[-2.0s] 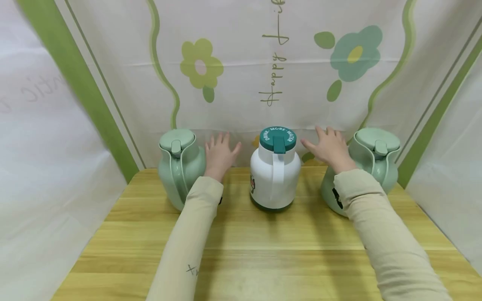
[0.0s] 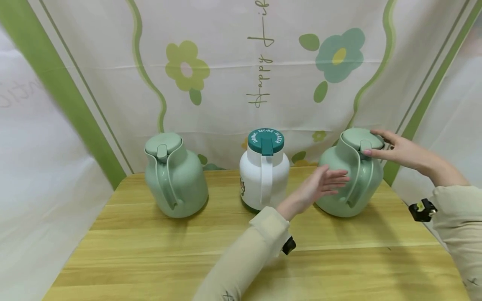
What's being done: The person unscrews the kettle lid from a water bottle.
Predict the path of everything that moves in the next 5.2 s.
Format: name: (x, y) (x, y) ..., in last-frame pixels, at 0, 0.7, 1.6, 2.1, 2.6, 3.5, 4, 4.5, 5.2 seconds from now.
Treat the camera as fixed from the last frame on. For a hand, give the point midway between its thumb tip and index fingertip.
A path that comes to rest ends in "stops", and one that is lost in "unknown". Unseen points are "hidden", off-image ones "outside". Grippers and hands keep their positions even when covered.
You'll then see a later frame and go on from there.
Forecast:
pale green thermos kettle: (352, 179) (348, 178) (346, 182) (345, 182) (346, 183) (342, 183) stops
green and white kettle lid: (362, 140) (361, 139) (354, 141) (355, 142) (355, 142) (352, 142) (349, 141) (348, 140) (347, 138)
left hand: (342, 169) (352, 173) (328, 167) (333, 183) (336, 183) (317, 173) (316, 172) (316, 172) (313, 165)
right hand: (372, 138) (369, 138) (358, 138) (360, 141) (360, 141) (359, 140) (354, 140) (349, 139) (346, 138)

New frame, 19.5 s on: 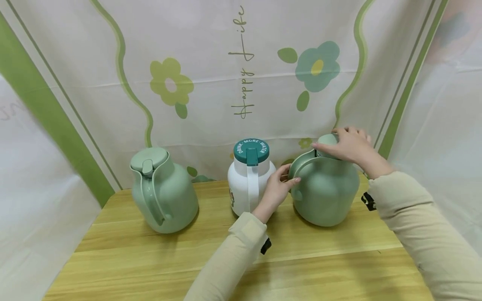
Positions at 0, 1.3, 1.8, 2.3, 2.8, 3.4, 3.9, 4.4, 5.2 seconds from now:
right hand: (326, 137) (332, 140) (329, 138) (330, 142) (330, 140) (329, 142) (327, 142) (325, 140) (338, 144)

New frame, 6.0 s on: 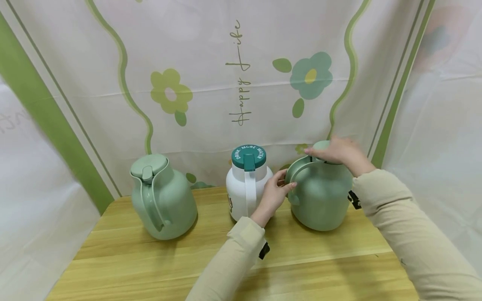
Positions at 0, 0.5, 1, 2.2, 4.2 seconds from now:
green and white kettle lid: (325, 149) (325, 149) (333, 143) (352, 145) hidden
right hand: (323, 144) (325, 147) (330, 131) (359, 136) unknown

